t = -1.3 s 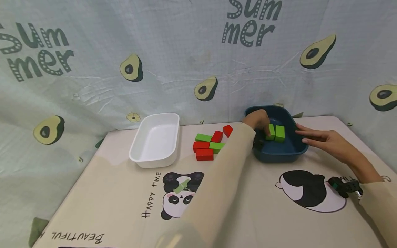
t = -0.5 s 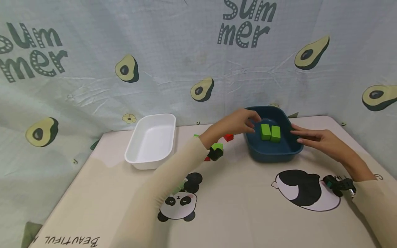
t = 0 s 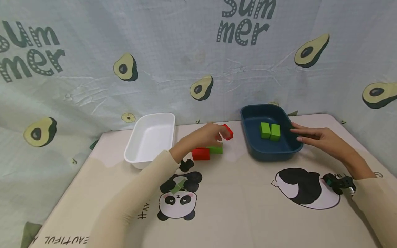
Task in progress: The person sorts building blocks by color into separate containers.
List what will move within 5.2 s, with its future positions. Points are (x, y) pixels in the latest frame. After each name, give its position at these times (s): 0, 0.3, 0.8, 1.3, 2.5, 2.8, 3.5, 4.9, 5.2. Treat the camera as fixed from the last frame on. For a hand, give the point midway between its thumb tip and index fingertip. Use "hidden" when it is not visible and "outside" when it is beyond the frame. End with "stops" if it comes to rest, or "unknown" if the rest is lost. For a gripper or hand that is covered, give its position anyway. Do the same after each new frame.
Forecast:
green rectangular block: (216, 149) (216, 149) (217, 148) (222, 150) (228, 157) (229, 157) (229, 158) stops
left hand: (223, 142) (214, 146) (216, 148) (222, 150) (227, 156) (228, 157) stops

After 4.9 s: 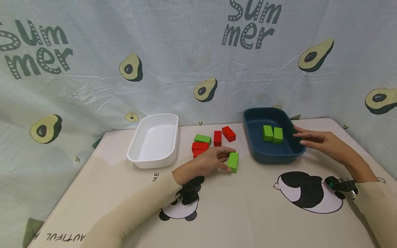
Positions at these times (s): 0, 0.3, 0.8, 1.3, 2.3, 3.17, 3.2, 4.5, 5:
green rectangular block: (233, 162) (232, 163) (232, 163) (235, 156) (240, 155) (245, 154) (245, 154) (256, 141) (257, 138)
left hand: (231, 160) (231, 161) (232, 162) (234, 156) (238, 154) (243, 153) (243, 153) (255, 140) (256, 137)

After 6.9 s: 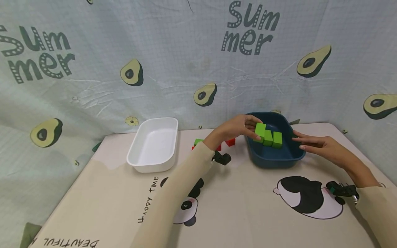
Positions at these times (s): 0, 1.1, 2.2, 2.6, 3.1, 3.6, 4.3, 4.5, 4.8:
green rectangular block: (260, 132) (269, 140) (280, 147) (280, 151) stops
left hand: (258, 131) (267, 139) (279, 148) (278, 152) (278, 150) (262, 134) (214, 133) (208, 136) (205, 142)

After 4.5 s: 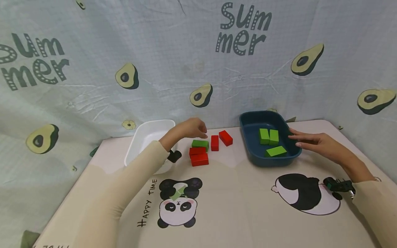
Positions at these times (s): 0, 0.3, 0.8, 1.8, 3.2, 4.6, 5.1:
green rectangular block: (200, 145) (200, 145) (201, 146) (207, 139) (208, 143) (207, 133) (212, 128)
left hand: (205, 137) (202, 143) (204, 146) (207, 139) (206, 142) (206, 133) (210, 127)

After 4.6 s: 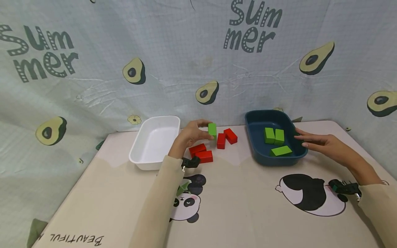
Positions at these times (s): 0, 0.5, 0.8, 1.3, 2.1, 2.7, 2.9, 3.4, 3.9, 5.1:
green rectangular block: (212, 130) (218, 125) (220, 125) (222, 127) (227, 127) (232, 128) (236, 129) (239, 130) (243, 132) (252, 134)
left hand: (211, 131) (216, 125) (218, 124) (220, 126) (225, 127) (230, 128) (234, 128) (239, 129) (243, 132) (250, 134)

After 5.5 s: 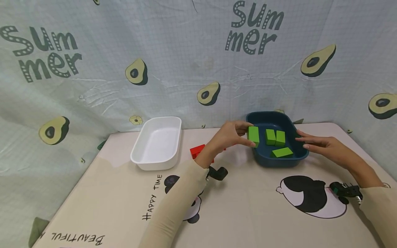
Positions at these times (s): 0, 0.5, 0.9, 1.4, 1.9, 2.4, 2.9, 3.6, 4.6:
green rectangular block: (254, 136) (257, 134) (260, 134) (265, 135) (265, 137) (270, 138) (272, 143) (276, 144) (272, 147)
left hand: (252, 136) (255, 135) (259, 134) (262, 135) (263, 137) (268, 138) (270, 143) (272, 144) (272, 136)

